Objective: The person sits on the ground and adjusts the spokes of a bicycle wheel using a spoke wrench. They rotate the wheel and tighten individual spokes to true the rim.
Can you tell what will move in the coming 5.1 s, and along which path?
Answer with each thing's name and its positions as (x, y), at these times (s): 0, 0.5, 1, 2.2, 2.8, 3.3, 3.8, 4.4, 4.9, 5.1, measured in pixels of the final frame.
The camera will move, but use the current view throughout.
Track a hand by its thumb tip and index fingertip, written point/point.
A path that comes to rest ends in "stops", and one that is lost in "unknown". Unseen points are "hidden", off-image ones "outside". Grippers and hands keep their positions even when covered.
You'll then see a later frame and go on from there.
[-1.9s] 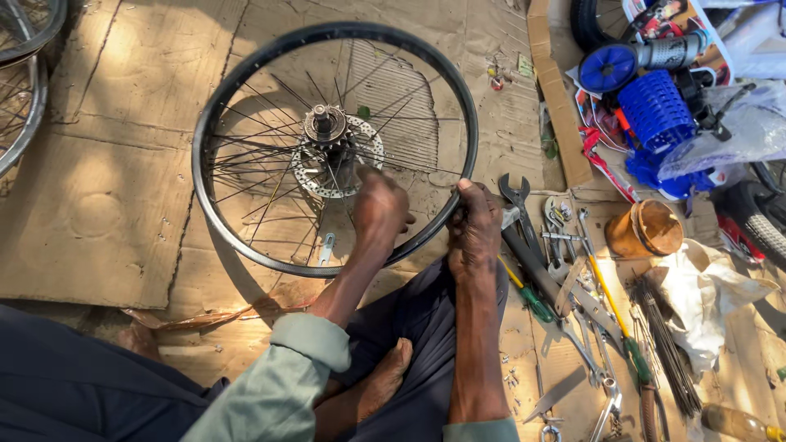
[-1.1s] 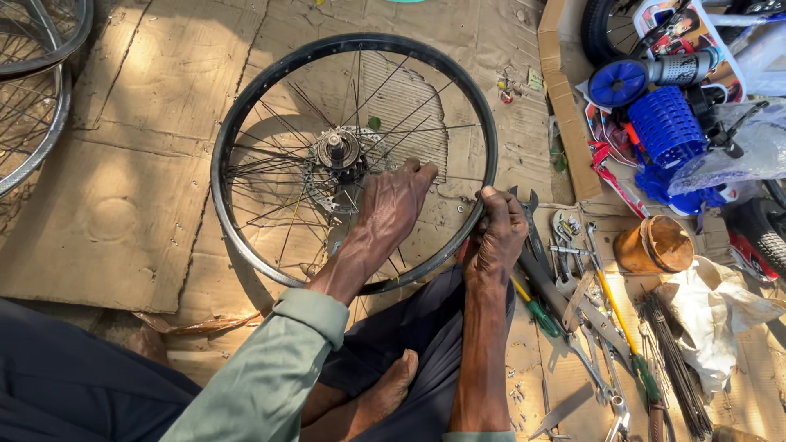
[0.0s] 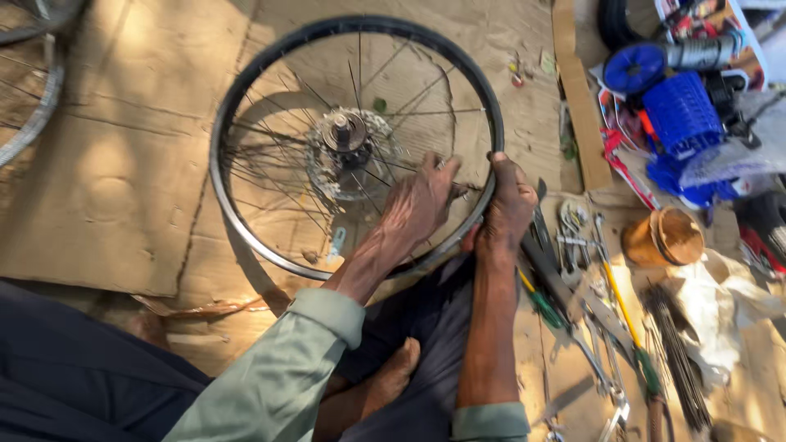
black-rimmed bicycle wheel with sprocket and brake disc: (356, 147) (350, 133) (367, 116) (372, 129) (378, 128) (365, 145) (366, 146) (366, 140) (368, 137) (376, 125)
left hand: (446, 194)/(447, 176) (389, 195)/(349, 161) (404, 183)/(397, 188) (417, 169)/(390, 154) (468, 180)/(454, 179) (466, 184)/(470, 182) (476, 160)/(464, 155) (418, 164)/(411, 163) (372, 144)/(344, 141) (360, 132)/(338, 139)
right hand: (502, 155)/(489, 172) (494, 170)/(490, 166) (456, 199)/(452, 214) (471, 194)/(490, 187) (496, 179)/(483, 182) (503, 177)/(484, 185) (529, 181)/(509, 177) (507, 160)/(486, 169) (451, 195)/(454, 195) (466, 171)/(473, 159)

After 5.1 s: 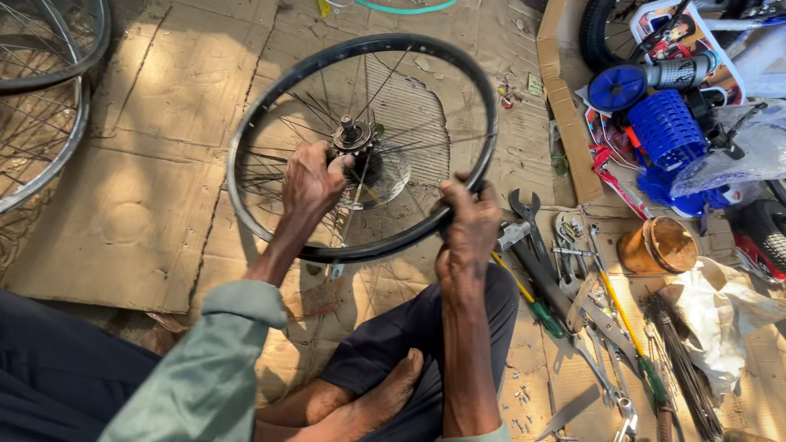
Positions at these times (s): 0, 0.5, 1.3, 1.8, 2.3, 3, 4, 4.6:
black-rimmed bicycle wheel with sprocket and brake disc: (362, 149) (368, 167) (349, 162) (357, 164) (356, 166) (336, 171) (344, 170) (348, 169)
left hand: (349, 156)/(329, 163) (358, 191)/(347, 203) (369, 178)/(371, 189) (367, 221)/(360, 224) (360, 287)/(349, 256) (337, 283)/(356, 259) (412, 263)/(408, 257) (453, 231)/(447, 225)
right hand: (446, 187)/(454, 177) (496, 177)/(481, 179) (478, 171)/(477, 165) (488, 189)/(487, 191) (464, 230)/(454, 245) (457, 225)/(450, 241) (460, 223)/(459, 230) (494, 184)/(488, 192)

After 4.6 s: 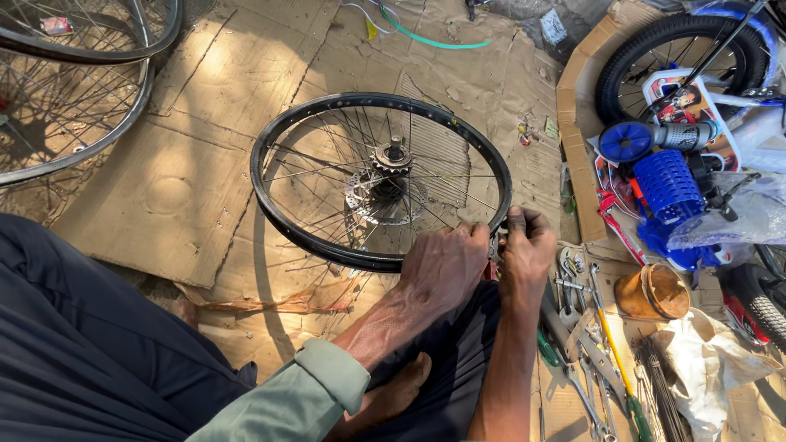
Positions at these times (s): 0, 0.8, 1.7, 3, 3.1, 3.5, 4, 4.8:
black-rimmed bicycle wheel with sprocket and brake disc: (381, 182) (380, 190) (379, 200) (343, 183) (341, 185) (341, 186) (343, 185) (348, 184)
left hand: (474, 250)/(469, 244) (438, 228)/(432, 229) (365, 208)/(356, 194) (328, 177)/(310, 188) (326, 177)/(314, 190) (346, 187)/(344, 200) (362, 181)/(368, 193) (390, 306)/(372, 254)
right hand: (514, 211)/(507, 219) (498, 234)/(494, 238) (501, 228)/(494, 233) (455, 196)/(459, 188) (453, 198)/(457, 192) (467, 214)/(465, 208) (415, 290)/(411, 296) (439, 268)/(437, 268)

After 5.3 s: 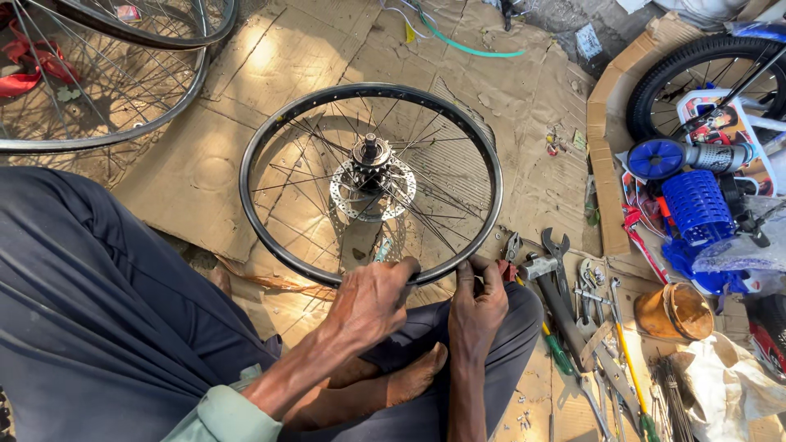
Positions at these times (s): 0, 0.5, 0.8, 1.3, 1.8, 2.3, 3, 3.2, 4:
left hand: (404, 286)/(403, 280) (393, 267)/(383, 254) (396, 285)/(388, 266) (405, 284)/(393, 256) (397, 255)/(392, 242) (450, 246)/(451, 238) (460, 241)/(453, 238) (459, 240)/(453, 234) (464, 208)/(466, 209)
right hand: (464, 261)/(466, 259) (452, 275)/(458, 271) (450, 282)/(455, 280) (445, 281)/(450, 277) (442, 288)/(448, 283) (458, 273)/(457, 274) (473, 265)/(470, 265) (466, 267)/(468, 262) (438, 280)/(444, 274)

